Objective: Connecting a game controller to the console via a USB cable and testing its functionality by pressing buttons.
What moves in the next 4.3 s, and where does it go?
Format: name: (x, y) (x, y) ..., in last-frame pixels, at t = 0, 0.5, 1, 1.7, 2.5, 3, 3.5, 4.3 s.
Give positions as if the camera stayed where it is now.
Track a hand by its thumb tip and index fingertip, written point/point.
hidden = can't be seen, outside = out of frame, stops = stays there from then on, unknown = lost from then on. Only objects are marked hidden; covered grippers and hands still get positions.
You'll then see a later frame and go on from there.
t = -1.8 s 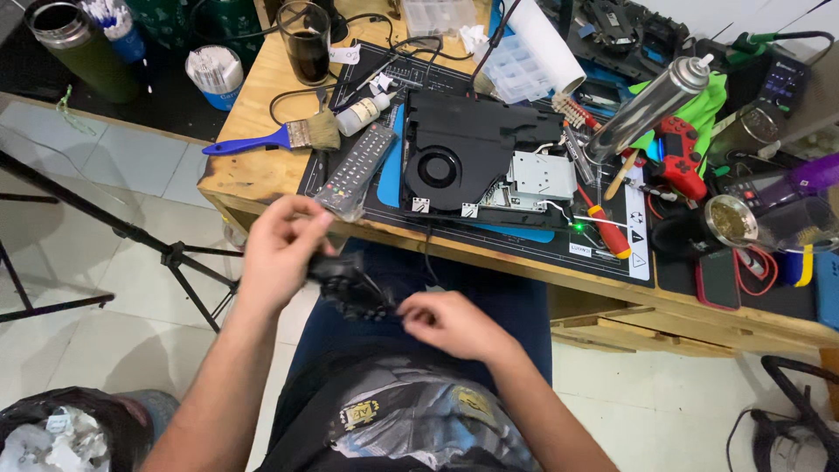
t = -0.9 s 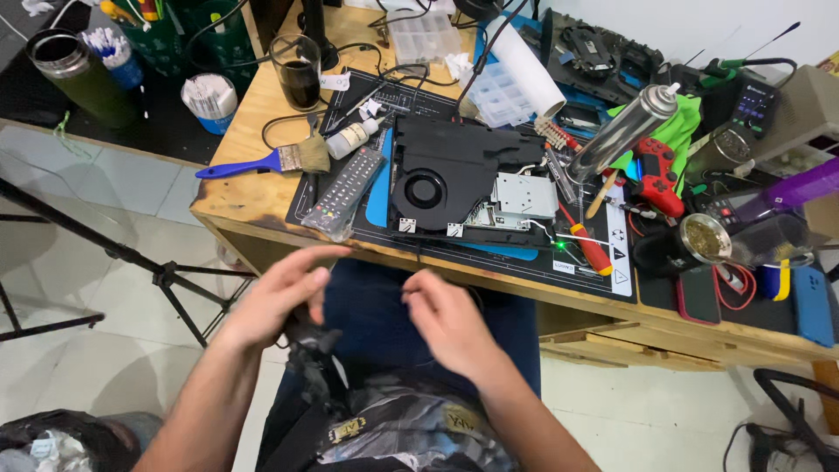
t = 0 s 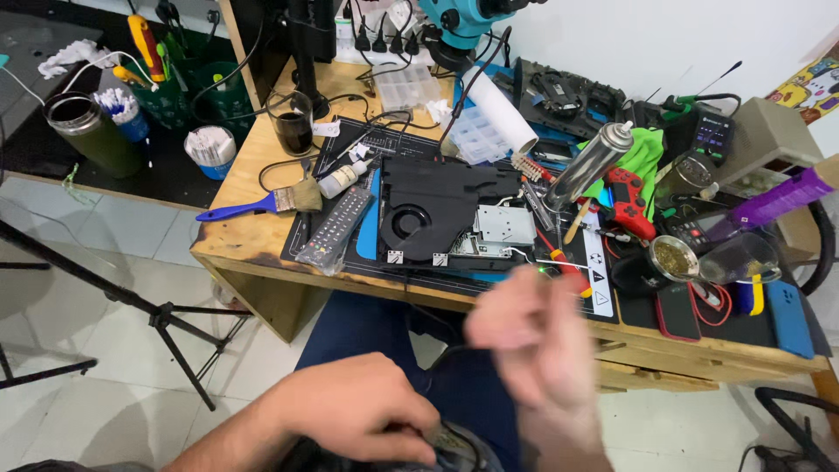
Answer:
black game controller: (348, 411) (348, 411) (392, 321) (399, 321) (398, 323) (396, 319) (395, 317) (401, 296)
black USB cable: (443, 344) (614, 348) (472, 330) (461, 323) (456, 323) (454, 323) (442, 319) (480, 236)
left hand: (432, 460)/(400, 443) (395, 384)/(394, 371) (353, 215)/(370, 234) (349, 209)/(371, 232) (352, 208)/(372, 232) (347, 207)/(368, 231) (340, 205)/(363, 231) (303, 221)/(333, 236)
right hand: (554, 282)/(528, 315) outside/(792, 332) (445, 332)/(444, 323) (454, 321)/(454, 326) (445, 324)/(439, 316) (443, 323)/(439, 314) (440, 322)/(437, 315) (426, 369)/(481, 296)

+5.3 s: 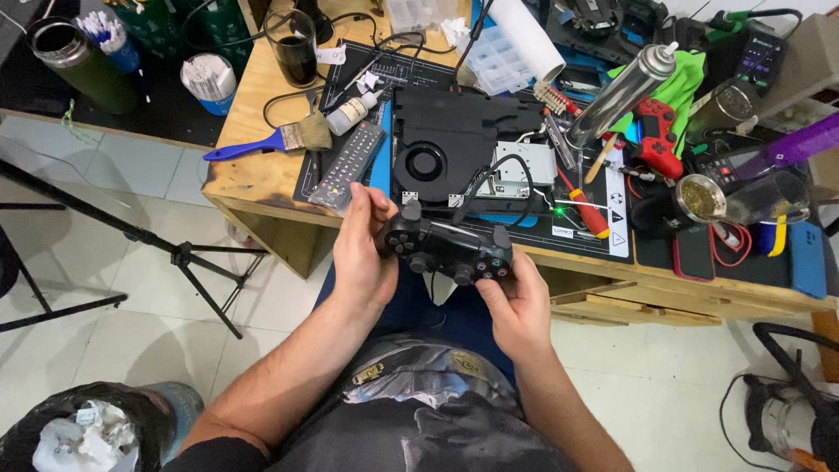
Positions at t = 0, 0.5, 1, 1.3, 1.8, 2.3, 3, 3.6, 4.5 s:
black game controller: (446, 246) (462, 248) (456, 250) (460, 252) (461, 257) (444, 297) (448, 295) stops
black USB cable: (509, 160) (504, 152) (475, 185) (477, 183) (486, 178) (432, 230) stops
left hand: (349, 189)/(379, 207) (385, 204)/(419, 228) (406, 233)/(414, 245) (411, 236)/(419, 247) (411, 237)/(419, 251) (435, 236)/(438, 247) (441, 265)/(434, 256) (443, 259)/(430, 260) (442, 256)/(431, 258)
right hand: (484, 276)/(488, 254) (505, 268)/(497, 244) (498, 267)/(486, 248) (496, 265)/(485, 252) (498, 268)/(484, 257) (478, 286)/(474, 286) (479, 274)/(482, 284) (474, 280)/(474, 274) (477, 277)/(474, 273)

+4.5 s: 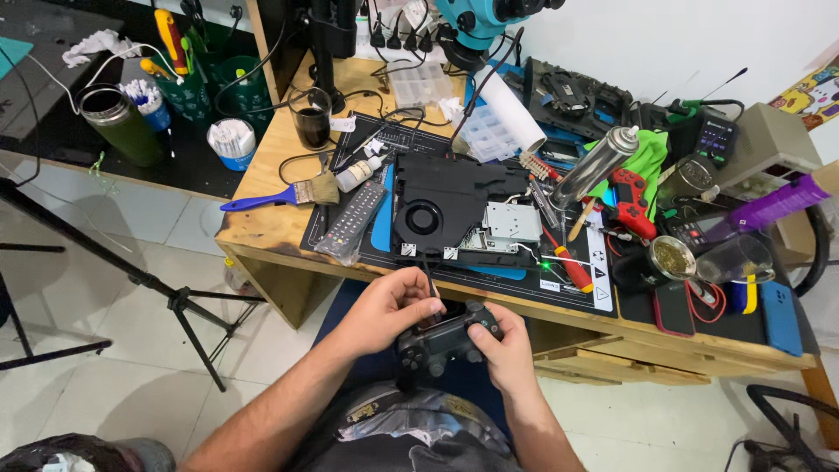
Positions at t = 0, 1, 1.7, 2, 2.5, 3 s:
black game controller: (447, 341) (435, 364) (436, 368) (459, 341) (464, 338) (463, 335)
black USB cable: (429, 273) (403, 291) (405, 295) (434, 277) (487, 240) (491, 238)
left hand: (440, 303)/(429, 305) (424, 339)/(416, 337) (428, 340)/(420, 339) (439, 335)/(441, 297) (444, 365)/(438, 324) (447, 359)/(438, 323)
right hand: (471, 325)/(468, 322) (451, 354)/(464, 353) (456, 366)/(465, 355) (468, 356)/(486, 337) (480, 366)/(492, 326) (475, 360)/(487, 319)

